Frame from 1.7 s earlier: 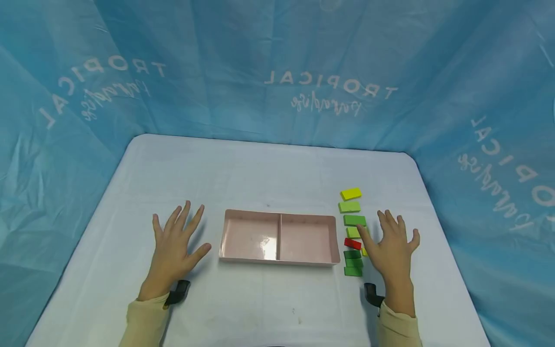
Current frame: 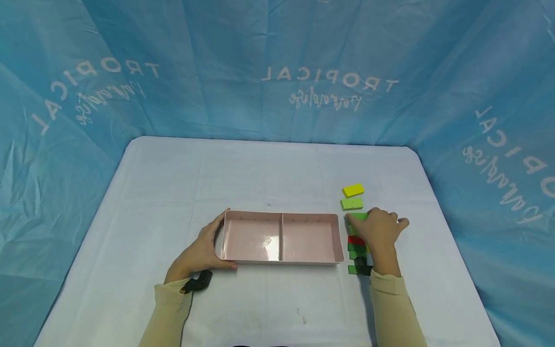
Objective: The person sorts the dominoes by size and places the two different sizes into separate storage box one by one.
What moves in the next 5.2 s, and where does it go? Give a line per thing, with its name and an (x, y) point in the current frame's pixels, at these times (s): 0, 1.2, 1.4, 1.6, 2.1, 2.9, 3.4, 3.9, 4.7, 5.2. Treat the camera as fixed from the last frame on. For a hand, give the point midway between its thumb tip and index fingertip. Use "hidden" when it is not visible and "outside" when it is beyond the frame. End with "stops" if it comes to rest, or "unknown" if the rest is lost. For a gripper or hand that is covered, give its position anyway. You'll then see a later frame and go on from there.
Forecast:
large green domino: (358, 217) (351, 210) (350, 210) (350, 210) (339, 213) (308, 219) (292, 224) (275, 228) (251, 234) (241, 236)
right hand: (361, 221) (352, 209) (351, 209) (350, 209) (340, 212) (307, 219) (292, 224) (274, 227) (249, 233) (238, 238)

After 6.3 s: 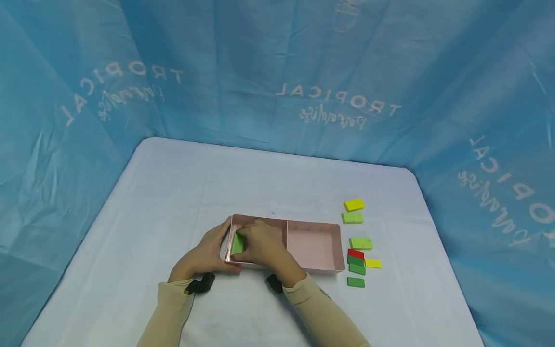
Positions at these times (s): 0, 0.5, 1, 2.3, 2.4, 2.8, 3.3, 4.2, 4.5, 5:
right hand: (235, 250) (233, 251) (234, 251) (271, 227) (276, 226) (301, 225) (334, 226) (367, 239) stops

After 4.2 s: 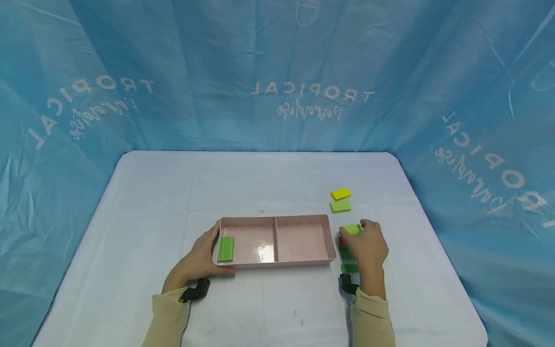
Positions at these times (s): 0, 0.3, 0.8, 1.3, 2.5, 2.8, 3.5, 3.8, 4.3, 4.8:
large lime green domino: (350, 230) (351, 230) (351, 230) (352, 226) (319, 223) (307, 225) (282, 229) (269, 231) (248, 242) (239, 247)
right hand: (354, 227) (355, 230) (354, 231) (354, 226) (320, 224) (307, 226) (283, 230) (270, 233) (247, 244) (238, 249)

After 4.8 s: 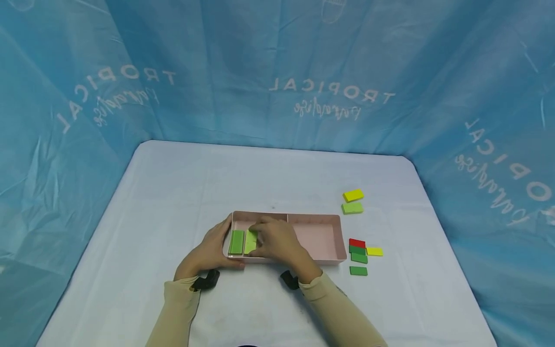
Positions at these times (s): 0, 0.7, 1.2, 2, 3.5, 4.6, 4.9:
right hand: (250, 244) (248, 245) (248, 243) (312, 208) (358, 209) stops

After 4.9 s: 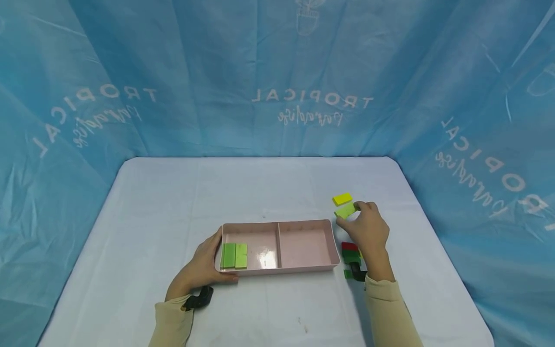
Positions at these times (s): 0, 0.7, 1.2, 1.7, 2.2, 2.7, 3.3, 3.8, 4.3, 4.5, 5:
large lime green domino: (345, 210) (319, 215) (295, 228) (275, 233) (261, 241) (254, 248) (259, 250) (253, 254) stops
right hand: (349, 213) (319, 219) (297, 230) (278, 236) (260, 243) (254, 251) (259, 256) (255, 258) (252, 258) stops

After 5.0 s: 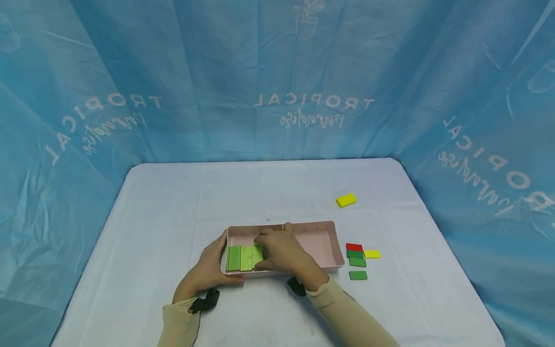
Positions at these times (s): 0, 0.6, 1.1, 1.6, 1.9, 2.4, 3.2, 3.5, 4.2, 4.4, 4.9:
large yellow domino: (346, 200) (346, 200) (346, 200) (346, 200) (346, 200) (347, 199) (346, 200) (345, 201) (342, 199) (339, 203) (332, 215)
right hand: (255, 256) (288, 233) (312, 221) (335, 206) (342, 204) (353, 201) (351, 205) (349, 206) (346, 203) (343, 208) (334, 220)

